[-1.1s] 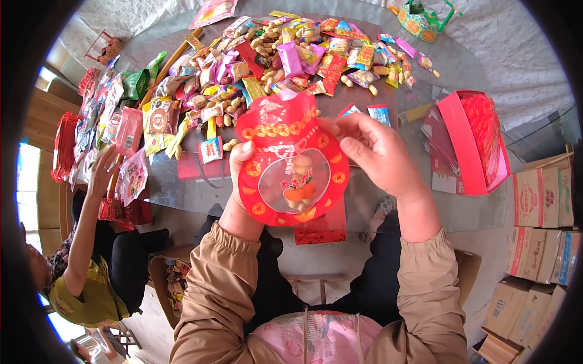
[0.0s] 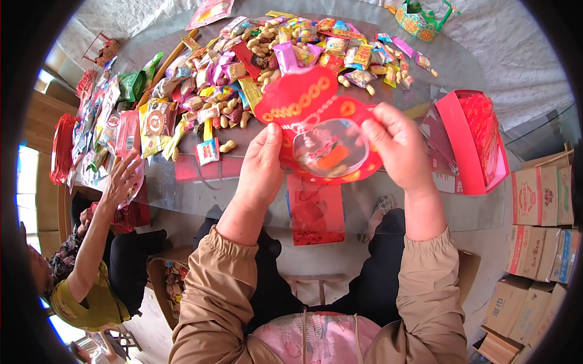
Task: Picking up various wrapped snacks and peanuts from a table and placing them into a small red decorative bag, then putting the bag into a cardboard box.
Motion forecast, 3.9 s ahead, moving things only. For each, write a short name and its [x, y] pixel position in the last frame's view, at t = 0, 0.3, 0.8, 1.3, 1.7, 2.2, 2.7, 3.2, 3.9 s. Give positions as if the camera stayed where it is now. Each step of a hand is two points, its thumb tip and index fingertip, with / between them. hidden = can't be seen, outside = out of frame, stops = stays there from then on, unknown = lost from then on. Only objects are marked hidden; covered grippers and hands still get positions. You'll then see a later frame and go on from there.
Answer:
red decorative bag with clear window: [319, 132] [315, 147] [316, 194] [294, 188] [310, 203] [314, 206] [305, 204] stops
purple wrapped snack: [360, 78] [360, 78] [360, 78] [360, 78] [360, 78] [360, 78] [360, 78] [354, 95] [329, 132]
blue candy packet with red edges: [350, 117] [350, 117] [350, 117] [350, 117] [350, 117] [350, 117] hidden hidden [381, 122]
left hand: [272, 121]/[296, 121] [269, 128]/[291, 131] [293, 149]/[307, 160] [290, 143]/[338, 154] [306, 174]/[342, 166] [314, 198]/[345, 175] [307, 174]/[334, 165] [315, 174]/[341, 167] [306, 168]/[347, 177]
right hand: [360, 123]/[360, 132] [364, 157]/[379, 158] [339, 159]/[347, 143] [337, 150]/[343, 145] [333, 167]/[337, 156] [356, 132]/[353, 107] [357, 123]/[365, 97] [357, 108]/[359, 94] [346, 143]/[343, 139]

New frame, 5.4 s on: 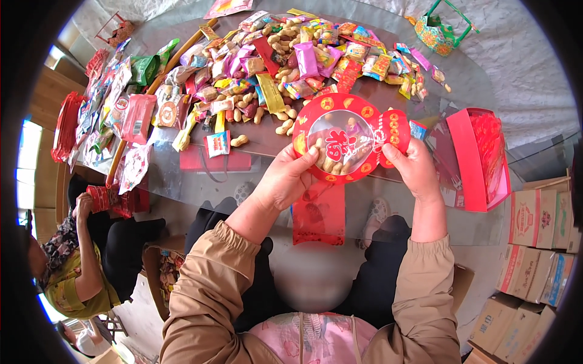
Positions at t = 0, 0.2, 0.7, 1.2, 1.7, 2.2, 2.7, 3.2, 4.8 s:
red decorative bag with clear window: [348, 138] [347, 141] [348, 146] [346, 148] [342, 160] [336, 166] stops
left hand: [314, 147]/[323, 135] [317, 150]/[322, 136] [330, 157]/[327, 137] [330, 154]/[328, 135] [319, 150]/[315, 135] [325, 156]/[321, 139] [325, 157]/[320, 139] [324, 156]/[321, 140] [304, 156]/[308, 140]
right hand: [384, 146]/[379, 141] [383, 158]/[377, 152] [378, 174]/[371, 158] [368, 177]/[364, 154] [369, 183]/[357, 154] [358, 189]/[341, 159] [355, 192]/[340, 161] [355, 193]/[341, 162] [399, 147]/[399, 133]

